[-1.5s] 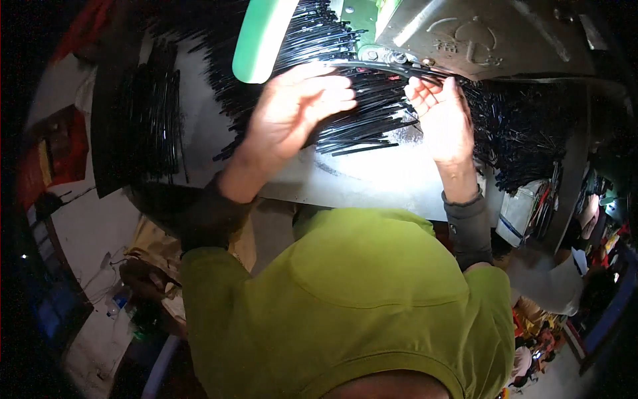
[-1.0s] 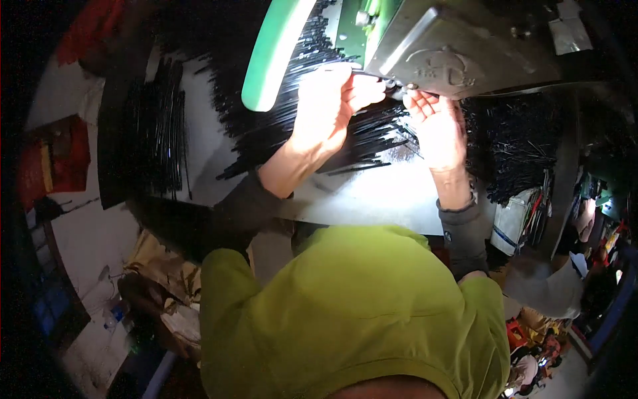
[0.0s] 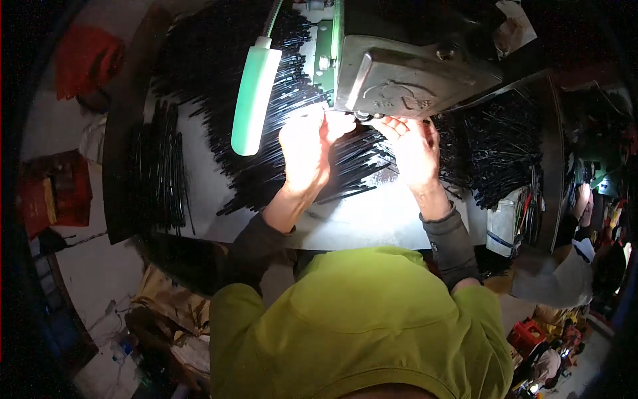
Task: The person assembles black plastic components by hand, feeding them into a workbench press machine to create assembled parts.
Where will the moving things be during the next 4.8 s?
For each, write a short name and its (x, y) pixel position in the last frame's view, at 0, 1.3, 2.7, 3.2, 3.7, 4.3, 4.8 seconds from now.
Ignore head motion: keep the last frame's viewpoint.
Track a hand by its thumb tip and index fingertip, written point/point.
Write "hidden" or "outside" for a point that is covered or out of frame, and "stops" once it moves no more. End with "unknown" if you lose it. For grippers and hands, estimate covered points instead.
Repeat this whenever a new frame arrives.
black hinged rib assembly: (354, 114) (357, 111) (352, 200) (365, 213) (361, 195) (346, 199) (352, 199)
left hand: (320, 113)/(329, 112) (328, 109)/(332, 110) (320, 140)/(328, 139) (357, 159)/(351, 165) (358, 153)/(363, 154) (349, 162)/(353, 163) (357, 164)/(363, 163)
right hand: (416, 113)/(405, 117) (417, 110)/(402, 109) (493, 151)/(491, 140) (491, 143)/(496, 139) (393, 166)/(392, 149) (378, 164)/(381, 150) (376, 173)/(379, 163)

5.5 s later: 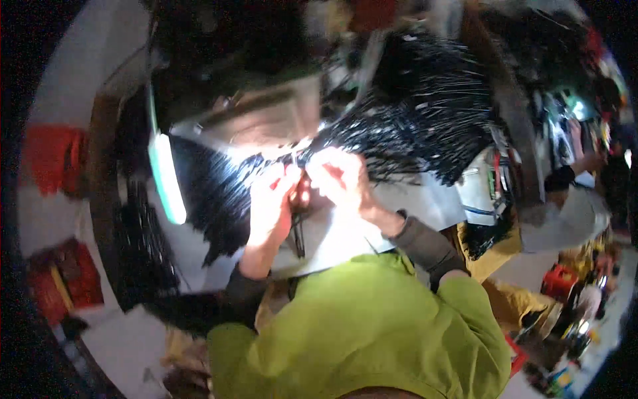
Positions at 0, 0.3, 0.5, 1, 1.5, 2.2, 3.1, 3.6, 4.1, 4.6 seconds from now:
black hinged rib assembly: (297, 214) (282, 204) (282, 208) (284, 209) (285, 202) (282, 205) (293, 198) (293, 197) (282, 205) hidden
thin black rod: (357, 221) (337, 203) (334, 200) (331, 198) (332, 193) (329, 191) (315, 199) (315, 201) (296, 210) hidden
left hand: (293, 173)/(296, 174) (290, 169)/(287, 157) (289, 167)/(284, 151) (289, 167)/(284, 149) (291, 158)/(287, 138) (291, 156)/(291, 156) (294, 152)/(286, 150) (291, 146)/(283, 149) (278, 145)/(284, 152) (291, 234)/(285, 230)
right hand: (312, 168)/(313, 170) (304, 161)/(304, 159) (302, 159)/(303, 158) (300, 158)/(298, 158) (305, 145)/(298, 145) (304, 147)/(298, 156) (305, 187)/(310, 205) (303, 182)/(308, 203) (312, 222)/(313, 228) (354, 191)/(352, 181)

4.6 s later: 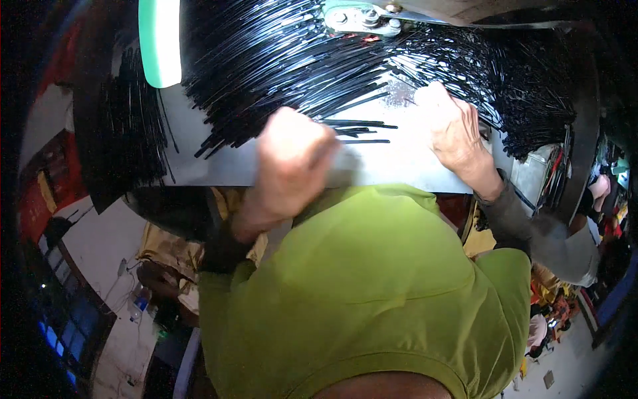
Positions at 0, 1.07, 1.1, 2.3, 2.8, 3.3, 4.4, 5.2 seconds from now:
black hinged rib assembly: hidden (318, 46) (318, 46) (312, 41) (311, 37) (324, 43) hidden (320, 31)
short black strut: hidden hidden hidden hidden hidden hidden (348, 148) (387, 67)
left hand: (328, 136)/(323, 129) (332, 55)/(351, 34) (332, 55)/(352, 35) (330, 50)/(347, 28) (333, 53)/(345, 18) (354, 68)/(365, 29) outside (337, 39)/(341, 22)
right hand: (421, 112)/(422, 99) (371, 53)/(370, 47) (372, 52)/(371, 47) (373, 46)/(372, 49) (376, 35)/(371, 44) (379, 37)/(367, 37) (364, 150)/(365, 145) (367, 69)/(367, 64)

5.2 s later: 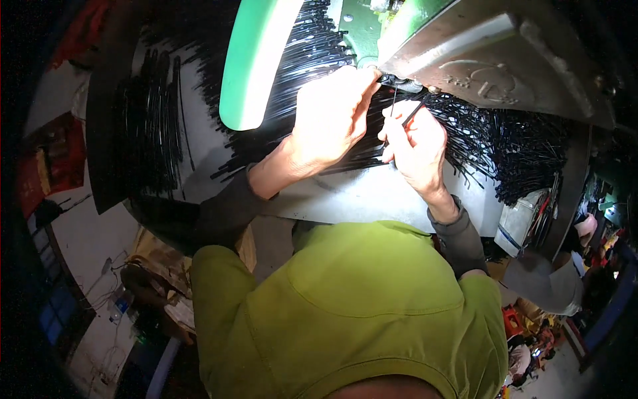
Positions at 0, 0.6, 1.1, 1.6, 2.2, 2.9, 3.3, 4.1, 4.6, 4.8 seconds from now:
black hinged rib assembly: (354, 80) (360, 78) (357, 77) (366, 86) (360, 101) (356, 100) (374, 80) (377, 67) stops
thin black wire link: (393, 105) (405, 99) (404, 95) (403, 95) (367, 102) (362, 103) hidden hidden hidden hidden
short black strut: (407, 121) (412, 118) (410, 116) (411, 117) (378, 120) (372, 106) hidden hidden hidden hidden
left hand: (368, 90)/(375, 75) (381, 92)/(389, 79) (383, 90)/(388, 72) (378, 113)/(378, 92) (329, 118)/(338, 130) (319, 117)/(320, 120) (326, 84)/(345, 79) (339, 61)/(356, 62) (340, 72)/(356, 65) (337, 87)/(354, 71)
right hand: (389, 121)/(389, 115) (398, 115)/(396, 110) (399, 112)/(397, 108) (400, 115)/(395, 116) (395, 110)/(381, 104) (391, 107)/(374, 92) (465, 93)/(447, 86) (457, 87)/(436, 80) stops

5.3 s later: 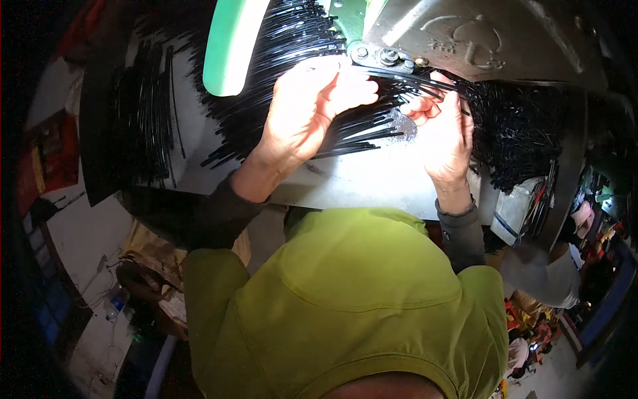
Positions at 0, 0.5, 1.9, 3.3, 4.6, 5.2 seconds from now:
black hinged rib assembly: (387, 74) (386, 83) (372, 80) (377, 45) (405, 150) (356, 126)
left hand: (323, 70)/(347, 65) (331, 81)/(350, 76) (317, 73)/(331, 69) (351, 37)/(350, 36) (378, 114)/(383, 115) (359, 87)/(368, 89)
right hand: (459, 96)/(435, 78) (464, 106)/(440, 84) (458, 107)/(426, 87) (459, 82)/(434, 68) (518, 116)/(520, 110) (402, 105)/(397, 92)

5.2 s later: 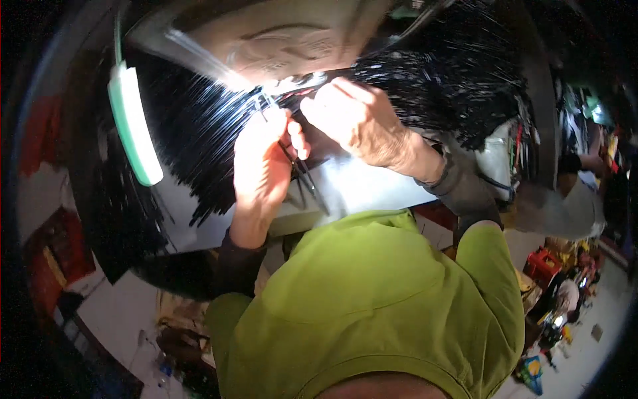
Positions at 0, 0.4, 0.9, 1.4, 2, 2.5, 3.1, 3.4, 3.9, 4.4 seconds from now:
black hinged rib assembly: (289, 152) (287, 146) (288, 156) (289, 149) (295, 150) (296, 147) (292, 145) (214, 162) hidden hidden
thin black rod: hidden (352, 146) (351, 144) (347, 138) (324, 158) (327, 154) (307, 161) (224, 162) hidden hidden
left hand: (277, 117)/(287, 114) (297, 102)/(301, 100) (300, 102)/(291, 83) (299, 92)/(296, 84) (308, 94)/(302, 86) (306, 80)/(293, 75) (304, 77)/(304, 81) (201, 100)/(201, 95) (294, 182)/(288, 173) (305, 182)/(304, 170)
right hand: (327, 113)/(317, 104) (316, 94)/(316, 94) (311, 93)/(309, 94) (315, 83)/(306, 85) (306, 122)/(310, 152) (306, 108)/(308, 139) (296, 142)/(297, 172) (338, 147)/(337, 143) (361, 106)/(361, 102) (366, 122)/(355, 113)

